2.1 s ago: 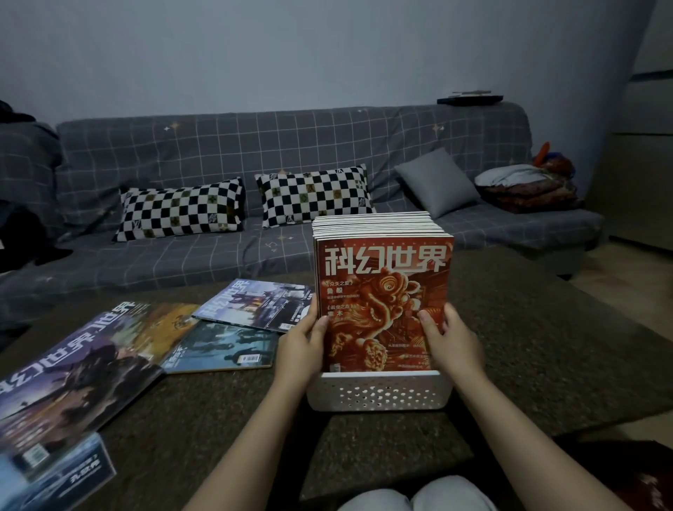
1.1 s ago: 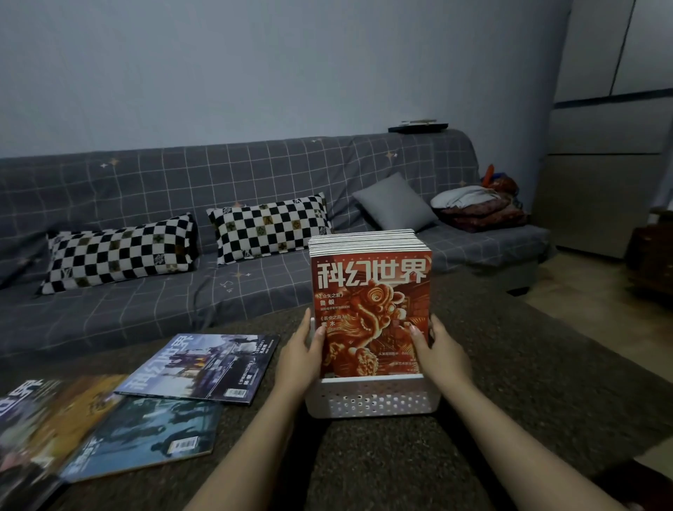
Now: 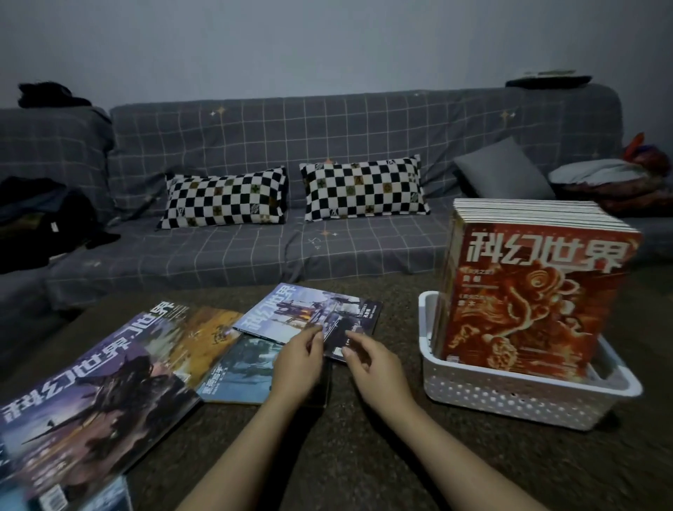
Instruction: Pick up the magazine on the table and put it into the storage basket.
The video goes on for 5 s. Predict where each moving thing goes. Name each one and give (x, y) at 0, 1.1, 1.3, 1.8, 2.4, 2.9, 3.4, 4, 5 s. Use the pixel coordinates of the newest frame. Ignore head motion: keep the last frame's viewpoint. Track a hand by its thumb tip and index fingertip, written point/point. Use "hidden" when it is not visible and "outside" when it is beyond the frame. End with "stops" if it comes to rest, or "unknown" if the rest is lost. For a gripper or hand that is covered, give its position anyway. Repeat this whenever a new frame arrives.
lavender magazine with industrial tower cover: (308, 317) (324, 347) (313, 367) (388, 375) (543, 271) (525, 283) (518, 310) (527, 301) (527, 301)
teal magazine with robot cover: (244, 371) (244, 371) (244, 371) (244, 371) (244, 371) (244, 371) (244, 371) (244, 371) (276, 357)
left hand: (319, 330)/(324, 327) (320, 362)/(298, 356) (310, 377)/(301, 359) (323, 396)/(308, 326) (469, 289)/(453, 264) (464, 293)/(448, 265) (451, 311)/(440, 298) (408, 329)/(409, 315) (274, 381)/(275, 373)
right hand: (345, 348)/(345, 331) (328, 414)/(335, 407) (336, 419)/(340, 396) (441, 389)/(463, 336) (646, 295)/(664, 282) (609, 296)/(613, 291) (590, 329)/(599, 336) (497, 355)/(496, 345) (318, 380)/(317, 381)

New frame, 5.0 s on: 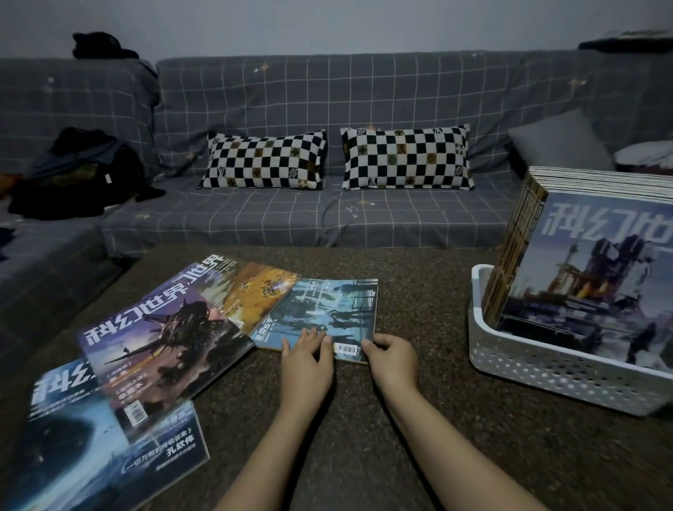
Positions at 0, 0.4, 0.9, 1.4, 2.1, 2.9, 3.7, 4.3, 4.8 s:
teal magazine with robot cover: (321, 315) (321, 315) (340, 357) (346, 385) (375, 362) (556, 234) (538, 289) (534, 282) (553, 259)
left hand: (325, 335)/(323, 328) (331, 347)/(333, 342) (339, 410)/(340, 400) (349, 436)/(314, 409) (339, 422)/(336, 396) (543, 257)/(533, 239) (514, 287)/(503, 254) (531, 288)/(498, 262) (365, 356)/(368, 335)
right hand: (365, 339)/(363, 340) (357, 333)/(362, 336) (369, 430)/(380, 456) (415, 445)/(447, 406) (441, 419)/(448, 402) outside (662, 324)/(669, 328) (671, 323)/(666, 324) (430, 375)/(421, 357)

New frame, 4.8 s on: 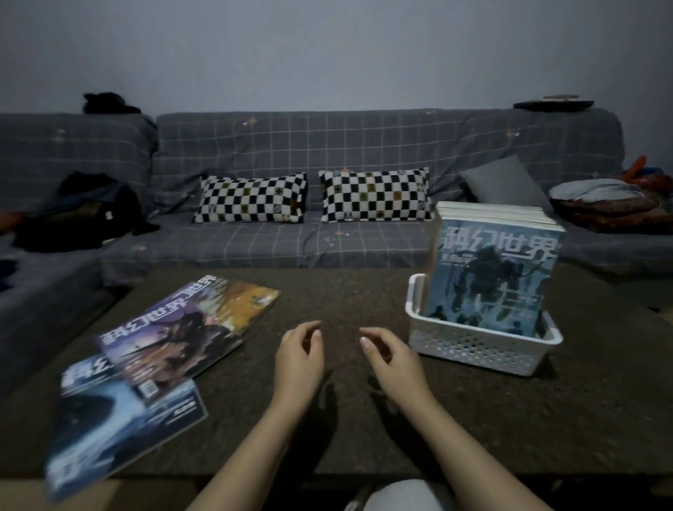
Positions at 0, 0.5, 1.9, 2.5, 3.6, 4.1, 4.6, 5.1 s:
purple magazine with spiked head cover: (168, 343) (168, 343) (228, 343) (395, 270) (477, 277) (482, 286) (487, 281) (487, 281)
left hand: (317, 329)/(320, 316) (156, 414)/(154, 400) (189, 378)/(177, 379) (353, 303)/(349, 284) (432, 286)/(420, 256) (431, 286)/(425, 268) (396, 286)/(385, 267) (272, 312)/(270, 309)
right hand: (362, 340)/(357, 330) (225, 402)/(227, 391) (273, 362)/(269, 352) (449, 310)/(451, 295) (520, 312)/(528, 308) (526, 314)/(539, 300) (457, 301)/(457, 287) (317, 317)/(316, 307)

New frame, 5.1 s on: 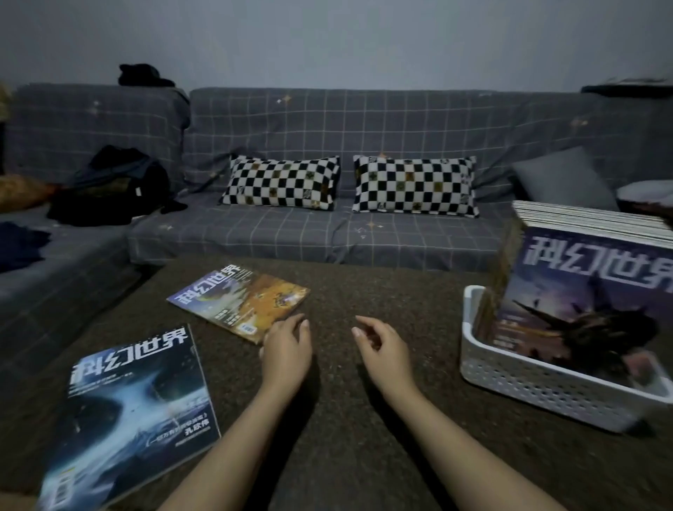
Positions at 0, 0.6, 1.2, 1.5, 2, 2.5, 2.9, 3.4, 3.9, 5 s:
orange magazine with planet cover: (240, 301) (242, 301) (278, 321) (308, 349) (434, 325) (660, 280) (649, 290) (632, 312) (654, 317) outside
left hand: (303, 320)/(301, 314) (261, 321)/(234, 310) (265, 334)/(256, 335) (278, 367)/(270, 357) (357, 341)/(357, 319) (507, 286)/(507, 279) (520, 290)/(516, 260) (501, 311)/(498, 299) (506, 318)/(503, 308) (147, 454)/(149, 440)
right hand: (355, 331)/(355, 317) (281, 294)/(299, 278) (319, 323)/(338, 317) (355, 361)/(369, 358) (483, 343)/(486, 330) outside (668, 324)/(670, 319) (632, 353)/(649, 352) (633, 357)/(664, 339) (234, 439)/(244, 418)

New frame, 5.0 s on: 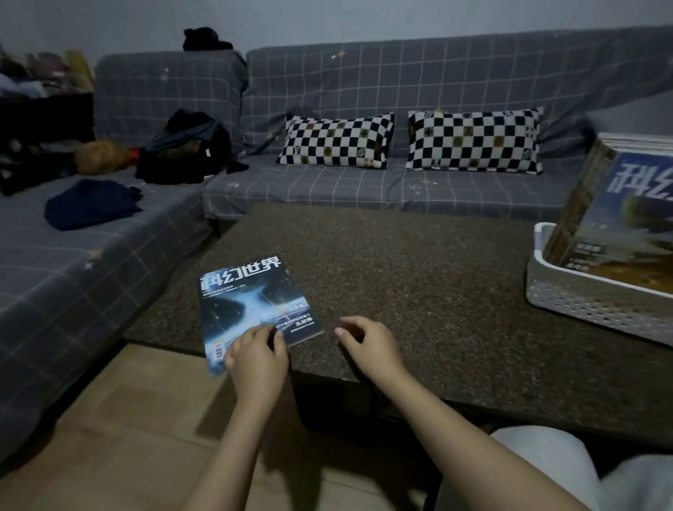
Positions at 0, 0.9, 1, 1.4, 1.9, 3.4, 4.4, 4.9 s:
dark blue magazine with glowing space cover: (256, 311) (265, 340) (270, 336) (384, 286) (648, 194) (669, 234) (661, 234) (658, 237)
left hand: (275, 331)/(272, 325) (240, 366)/(236, 367) (243, 367)/(236, 365) (331, 320)/(329, 315) (547, 235)/(540, 205) (580, 229)/(570, 214) (580, 228)/(564, 209) (582, 249)/(543, 230)
right hand: (337, 328)/(341, 317) (326, 345)/(347, 353) (331, 348)/(352, 355) (427, 305)/(429, 297) outside outside outside outside

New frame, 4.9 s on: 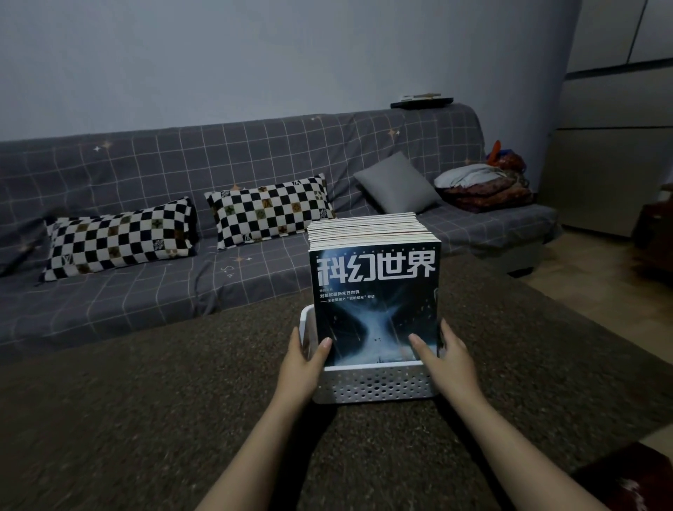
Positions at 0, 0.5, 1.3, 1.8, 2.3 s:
dark blue magazine with glowing space cover: (376, 311) (396, 285) (451, 236) (460, 225) (465, 221)
white perforated storage basket: (374, 379) (401, 338) (462, 268) (470, 255) (472, 252)
left hand: (330, 338)/(303, 321) (358, 313)/(327, 304) (445, 271)/(400, 255) (458, 255)/(412, 243) (455, 250)/(413, 242)
right hand: (410, 337)/(435, 314) (425, 307)/(442, 292) (472, 263)/(497, 250) (480, 247)/(495, 245) (488, 240)/(496, 247)

